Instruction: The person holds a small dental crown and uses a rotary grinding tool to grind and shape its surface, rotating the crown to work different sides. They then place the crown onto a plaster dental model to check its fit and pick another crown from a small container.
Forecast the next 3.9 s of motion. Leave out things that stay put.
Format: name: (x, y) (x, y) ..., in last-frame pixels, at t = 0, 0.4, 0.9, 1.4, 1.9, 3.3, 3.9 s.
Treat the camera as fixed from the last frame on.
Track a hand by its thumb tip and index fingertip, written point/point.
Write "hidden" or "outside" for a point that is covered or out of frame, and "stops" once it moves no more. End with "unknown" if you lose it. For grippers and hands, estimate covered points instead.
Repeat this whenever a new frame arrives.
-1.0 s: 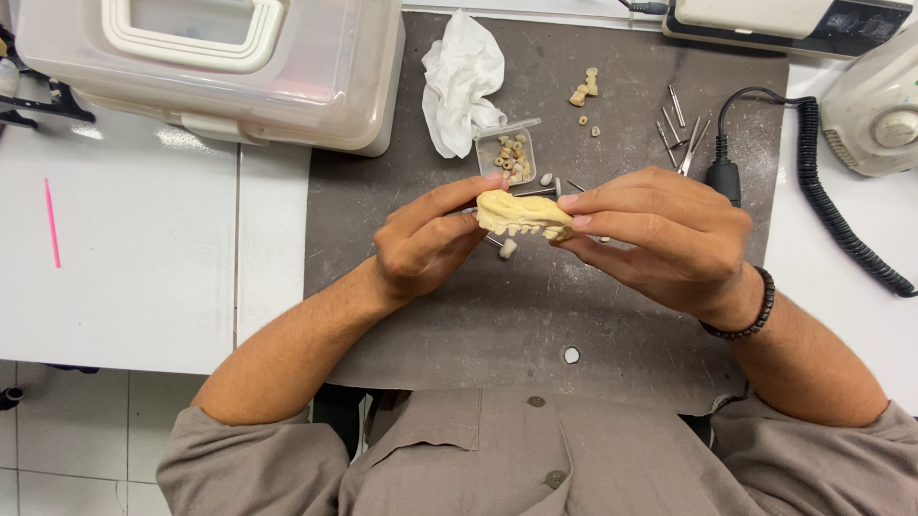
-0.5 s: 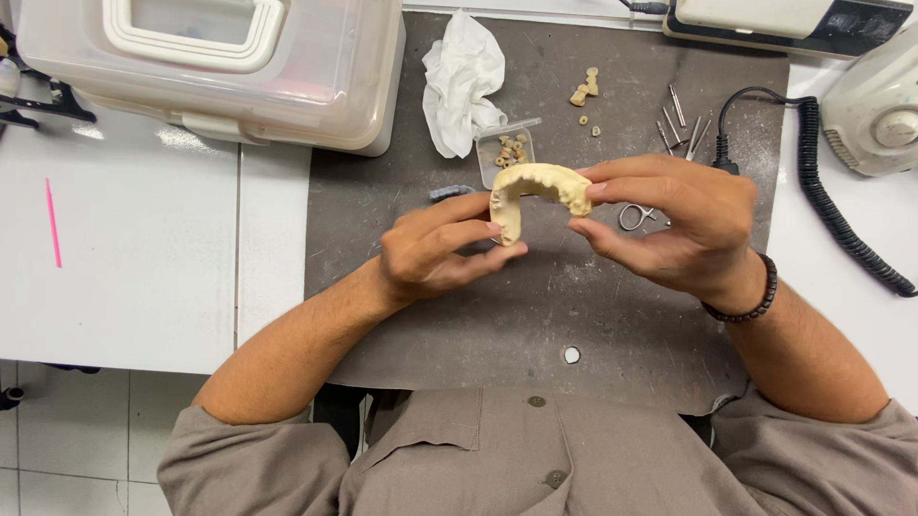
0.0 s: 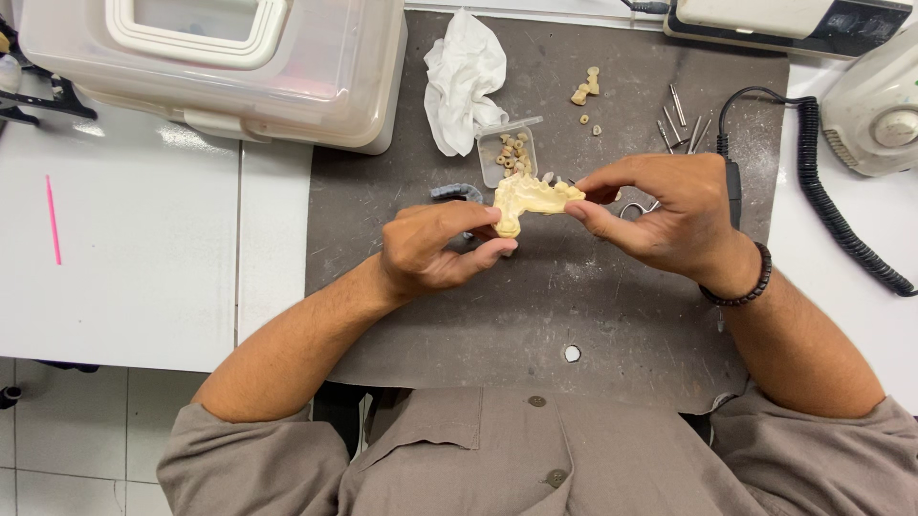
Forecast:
yellow plaster dental model: (531, 198) (533, 192) (532, 194) (496, 199) (517, 184) (625, 78) (625, 78)
left hand: (511, 247)/(495, 213) (513, 244)/(503, 212) (521, 235)/(514, 143) (514, 233)/(495, 161) (495, 202)/(484, 158) (450, 243)/(423, 190) (511, 208)/(499, 167)
right hand: (571, 209)/(583, 190) (575, 198)/(586, 179) (569, 190)/(570, 167) (540, 246)/(532, 214) (554, 204)/(550, 173) (724, 163)/(727, 166) (722, 158)/(728, 151)

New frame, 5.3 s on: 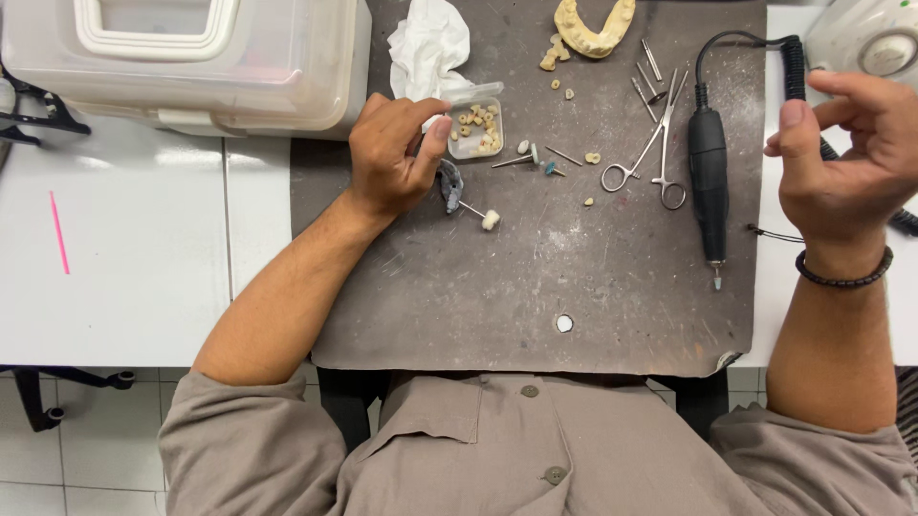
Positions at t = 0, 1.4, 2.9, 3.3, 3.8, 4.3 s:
small ivory dental crown: hidden hidden hidden (484, 154) (505, 193) (501, 189)
left hand: (449, 120)/(446, 110) (456, 142)/(458, 126) (463, 139)/(459, 131) (478, 164)/(484, 149) (498, 204)/(494, 150) (494, 204)/(493, 164)
right hand: (799, 121)/(813, 94) (714, 180)/(728, 163) (683, 150)/(697, 150) (678, 150)/(686, 147) (682, 143)/(694, 144) (685, 142)/(695, 144)

